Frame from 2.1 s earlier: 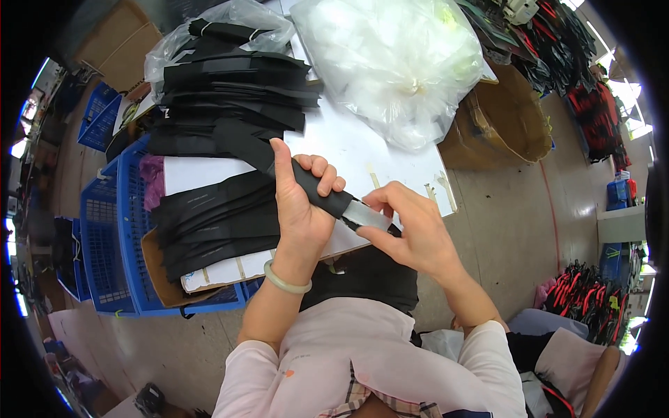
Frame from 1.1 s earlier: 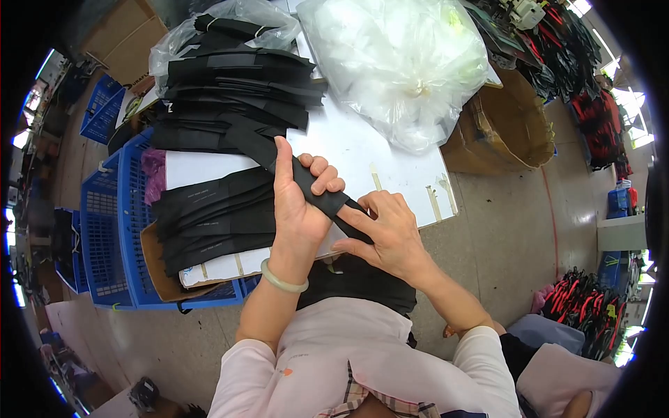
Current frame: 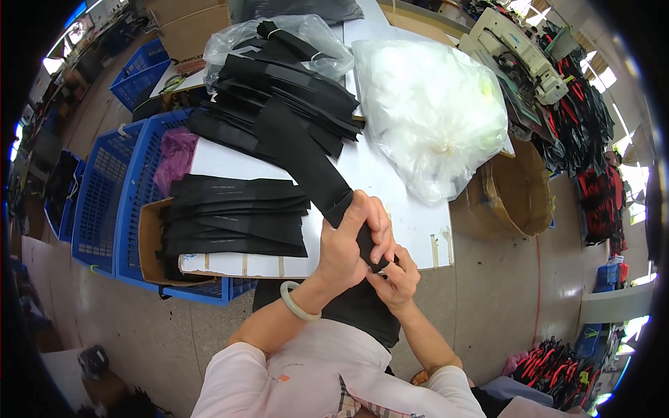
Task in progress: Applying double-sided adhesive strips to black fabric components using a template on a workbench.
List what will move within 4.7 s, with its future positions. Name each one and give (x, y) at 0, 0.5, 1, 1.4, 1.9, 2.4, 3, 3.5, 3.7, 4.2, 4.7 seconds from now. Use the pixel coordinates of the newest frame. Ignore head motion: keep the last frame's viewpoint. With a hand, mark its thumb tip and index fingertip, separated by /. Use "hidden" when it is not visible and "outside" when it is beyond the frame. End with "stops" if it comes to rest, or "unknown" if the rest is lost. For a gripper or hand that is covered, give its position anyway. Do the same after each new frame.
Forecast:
black fabric strap: (329, 194) (378, 187) (348, 231) (355, 253) (365, 255) (357, 258) stops
left hand: (349, 190)/(371, 227) (371, 250)/(348, 199) (254, 220)/(233, 184) (359, 296)/(371, 256) (361, 287)/(380, 258) (365, 281)/(383, 260) stops
right hand: (358, 266)/(373, 258) (393, 250)/(400, 243) (409, 250)/(413, 242) (386, 267)/(387, 252) (400, 275)/(402, 259) (401, 273)/(402, 259) (402, 272)/(403, 260) (401, 272)/(401, 260) (401, 273)/(401, 260) (402, 272)/(403, 259) (408, 271)/(408, 259)

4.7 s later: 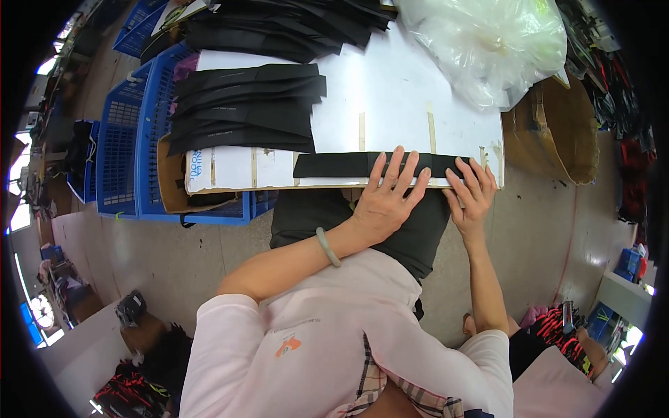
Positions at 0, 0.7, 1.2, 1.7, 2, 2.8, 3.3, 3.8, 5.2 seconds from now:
black fabric strap: (389, 165) (396, 161) (395, 159) (393, 166) (391, 164) (238, 103) hidden hidden hidden
stack of black fabric straps: (243, 107) (243, 107) (243, 107) (243, 107) (243, 107) (243, 107) (224, 137) (226, 177) (187, 161)
left hand: (409, 194)/(426, 173) (395, 189)/(420, 169) (389, 183)/(420, 168) (403, 192)/(424, 176) (406, 191)/(421, 172) (242, 118)/(238, 102) (212, 151)/(219, 143) (190, 176)/(204, 165) (222, 176)/(217, 194)
right hand: (448, 188)/(450, 173) (457, 166)/(466, 161) (463, 164)/(480, 160) (471, 170)/(485, 165) (468, 168)/(482, 161) (342, 83)/(338, 70) (225, 120)/(242, 98) (223, 159)/(243, 133) (284, 125)/(289, 119)

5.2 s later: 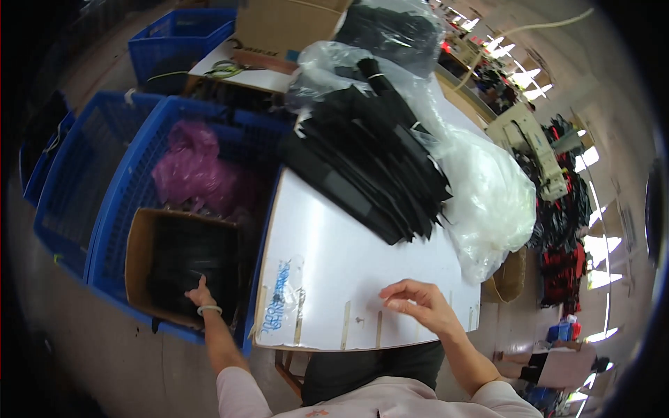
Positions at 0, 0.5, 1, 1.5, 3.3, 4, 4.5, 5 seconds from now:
black fabric strap: hidden (333, 180) (411, 253) (468, 277) (500, 308) (491, 308) (459, 297) (419, 282)
left hand: (202, 275)/(188, 290) (173, 254)/(172, 244) (425, 257)/(424, 237) (476, 260)/(473, 253) (525, 270)/(514, 284) (515, 270)/(504, 284) (515, 276)/(506, 283) (432, 257)/(421, 272)
right hand: (391, 302)/(386, 293) (355, 208)/(360, 200) (436, 279)/(447, 272) (463, 307)/(462, 302) (493, 317)/(498, 322) (485, 318)/(484, 320) (492, 309)/(482, 307) (480, 314)/(481, 310)

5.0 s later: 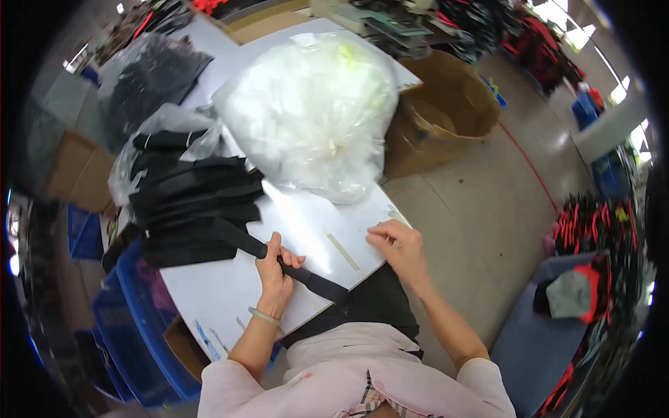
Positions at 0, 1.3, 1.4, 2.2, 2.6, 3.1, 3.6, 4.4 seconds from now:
black fabric strap: (280, 261) (312, 226) (311, 225) (288, 279) (288, 280) (279, 284) (270, 281) (262, 283)
translucent white strip: hidden hidden hidden (300, 266) (314, 271) (322, 288) (314, 289) hidden
left hand: (274, 233)/(276, 252) (318, 218)/(320, 214) (317, 212)/(320, 207) (310, 268)/(310, 255) (302, 265)/(308, 261) (238, 258)/(260, 268) (230, 264)/(255, 272) (235, 264)/(255, 271)
right hand: (373, 238)/(373, 232) (333, 194)/(332, 191) (335, 194)/(335, 192) (320, 278)/(324, 272) (314, 275)/(317, 267) (329, 291)/(334, 284) (330, 298)/(337, 289) (308, 311)/(297, 293)

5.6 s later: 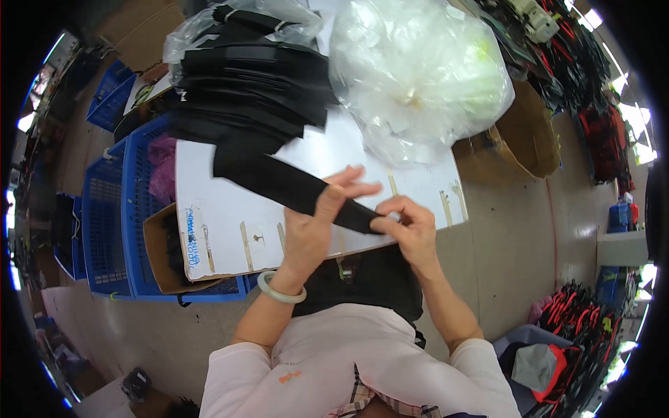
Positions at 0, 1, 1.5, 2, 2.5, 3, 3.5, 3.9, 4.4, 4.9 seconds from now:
black fabric strap: (303, 193) (363, 226) (364, 226) (360, 224) (362, 225) (370, 219) (368, 227) (366, 221) (232, 214) (231, 211)
left hand: (341, 191)/(357, 178) (373, 252)/(390, 221) (376, 251)/(392, 222) (379, 248)/(392, 221) (376, 252)/(389, 224) (370, 246)/(390, 220) (387, 249)/(395, 225) (390, 244)/(394, 222) (242, 228)/(241, 217) (217, 179)/(214, 170)
right hand: (380, 220)/(383, 211) (409, 231)/(409, 218) (410, 229)/(411, 219) (413, 225)/(413, 218) (424, 213)/(428, 201) (427, 213)/(438, 204) (438, 213)/(450, 204) (438, 209)/(446, 201) (316, 166)/(319, 161) (244, 135)/(247, 131)

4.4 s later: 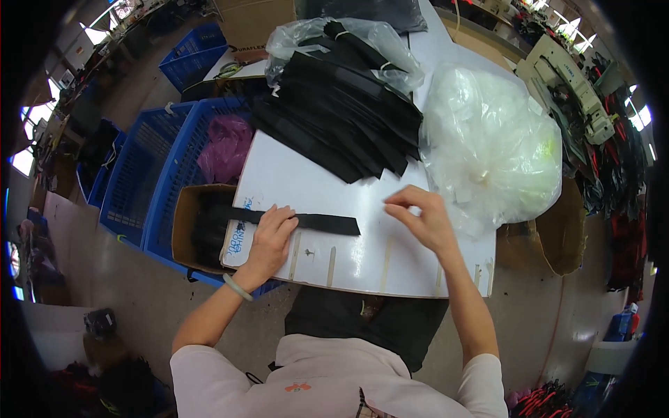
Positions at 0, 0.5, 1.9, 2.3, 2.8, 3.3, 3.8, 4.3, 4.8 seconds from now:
black fabric strap: (305, 153) (303, 142) (404, 212) (420, 207) (401, 218) (402, 220) (424, 237) (416, 238) (401, 241)
translucent white strip: hidden hidden hidden hidden hidden hidden (446, 263) (436, 263) (429, 256)
left hand: (297, 236)/(302, 226) (291, 183)/(289, 174) (404, 189)/(415, 199) (418, 186)/(428, 191) (414, 198)/(410, 220) (422, 210)/(423, 223) (447, 253)/(446, 247) (434, 264)/(436, 254) (406, 205)/(413, 221)
right hand: (389, 210)/(392, 205) (327, 153)/(331, 152) (417, 244)/(425, 244) (421, 249)/(439, 236) (455, 200)/(464, 202) (466, 205)/(471, 208) (447, 263)/(456, 257) (433, 280)/(438, 271) (432, 274)/(437, 269)

